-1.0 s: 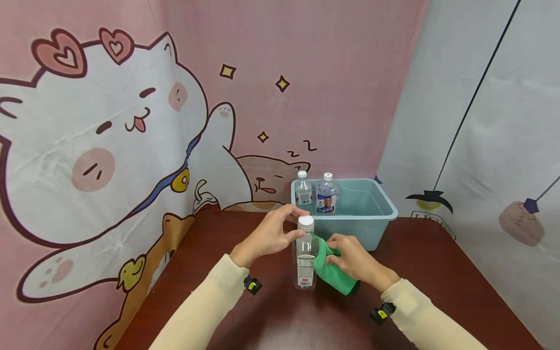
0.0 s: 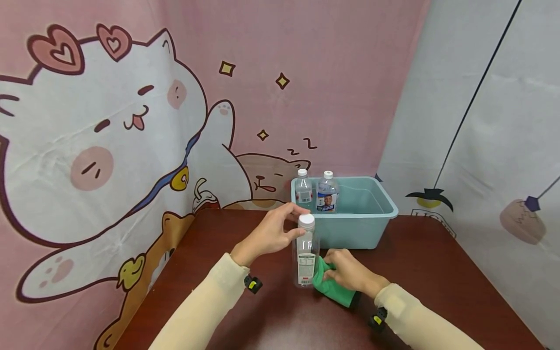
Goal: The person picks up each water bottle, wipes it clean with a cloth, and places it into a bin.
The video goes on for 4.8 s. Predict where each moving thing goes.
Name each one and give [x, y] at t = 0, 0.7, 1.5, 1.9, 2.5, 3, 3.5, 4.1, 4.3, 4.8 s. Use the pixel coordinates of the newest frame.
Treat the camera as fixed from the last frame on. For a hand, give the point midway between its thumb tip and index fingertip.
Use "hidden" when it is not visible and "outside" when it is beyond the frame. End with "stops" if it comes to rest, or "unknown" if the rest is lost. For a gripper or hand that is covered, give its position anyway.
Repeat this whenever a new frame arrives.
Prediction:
green cloth: [333, 283] [332, 268] [326, 250] [326, 250] [327, 250] [328, 250] [336, 243] [334, 241] [329, 245] [329, 253]
right hand: [328, 278] [329, 255] [321, 234] [321, 235] [322, 236] [324, 235] [335, 227] [332, 221] [325, 225] [325, 237]

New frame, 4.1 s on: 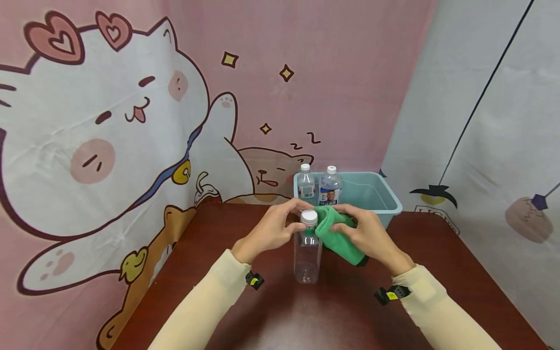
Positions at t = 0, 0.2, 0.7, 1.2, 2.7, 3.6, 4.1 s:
green cloth: [338, 238] [332, 242] [332, 250] [335, 268] [336, 269] [331, 247] [334, 251]
right hand: [336, 218] [329, 222] [328, 234] [331, 256] [330, 255] [326, 231] [330, 237]

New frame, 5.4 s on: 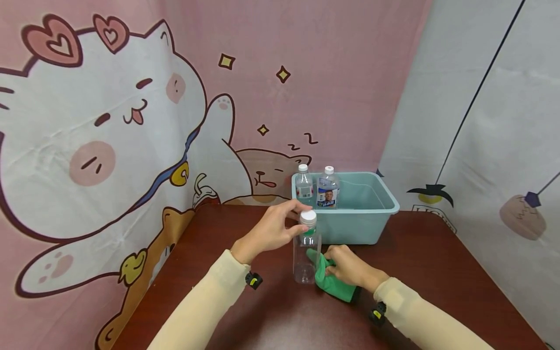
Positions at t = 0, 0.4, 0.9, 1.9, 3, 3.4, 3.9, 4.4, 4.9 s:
green cloth: [333, 279] [333, 277] [333, 266] [326, 247] [333, 255] [332, 276] [332, 280] [334, 266] [326, 247]
right hand: [329, 273] [330, 269] [329, 253] [323, 231] [331, 243] [334, 269] [330, 273] [330, 252] [322, 230]

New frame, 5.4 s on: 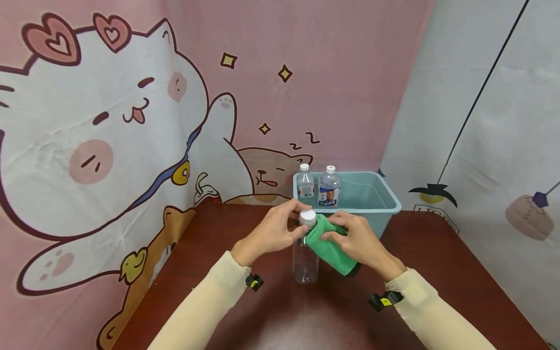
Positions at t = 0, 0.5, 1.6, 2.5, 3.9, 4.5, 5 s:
green cloth: [330, 247] [342, 239] [322, 244] [333, 273] [329, 251] [322, 248] [327, 253]
right hand: [327, 230] [343, 223] [320, 229] [326, 264] [325, 236] [319, 229] [323, 239]

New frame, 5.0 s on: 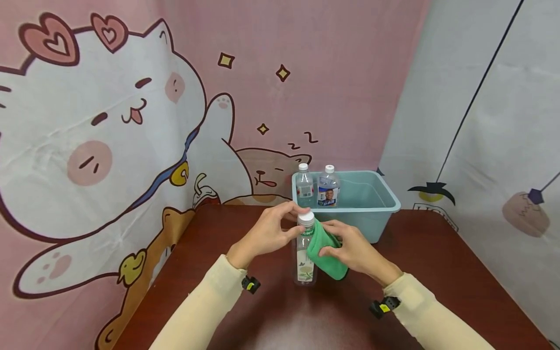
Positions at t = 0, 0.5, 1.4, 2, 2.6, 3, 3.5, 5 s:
green cloth: [326, 253] [328, 269] [331, 277] [325, 255] [320, 245] [321, 245] [331, 253] [334, 279]
right hand: [322, 239] [327, 258] [327, 266] [323, 240] [318, 226] [319, 229] [327, 241] [325, 268]

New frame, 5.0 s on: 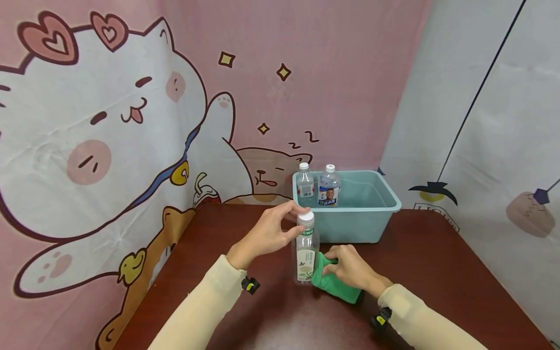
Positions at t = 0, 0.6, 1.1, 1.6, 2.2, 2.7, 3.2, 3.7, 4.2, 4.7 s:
clear bottle with white cap and white-green label: [305, 250] [304, 250] [304, 251] [304, 251] [302, 250] [297, 215] [304, 171] [309, 177] [310, 185] [310, 195]
green cloth: [334, 280] [335, 262] [326, 248] [328, 248] [338, 247] [349, 249] [355, 250] [360, 254] [365, 255] [365, 256]
left hand: [313, 222] [313, 223] [312, 223] [313, 224] [311, 219] [302, 178] [296, 135] [312, 141] [318, 152] [322, 168]
right hand: [325, 269] [328, 248] [321, 228] [323, 230] [334, 231] [348, 232] [355, 234] [359, 238] [363, 239] [363, 240]

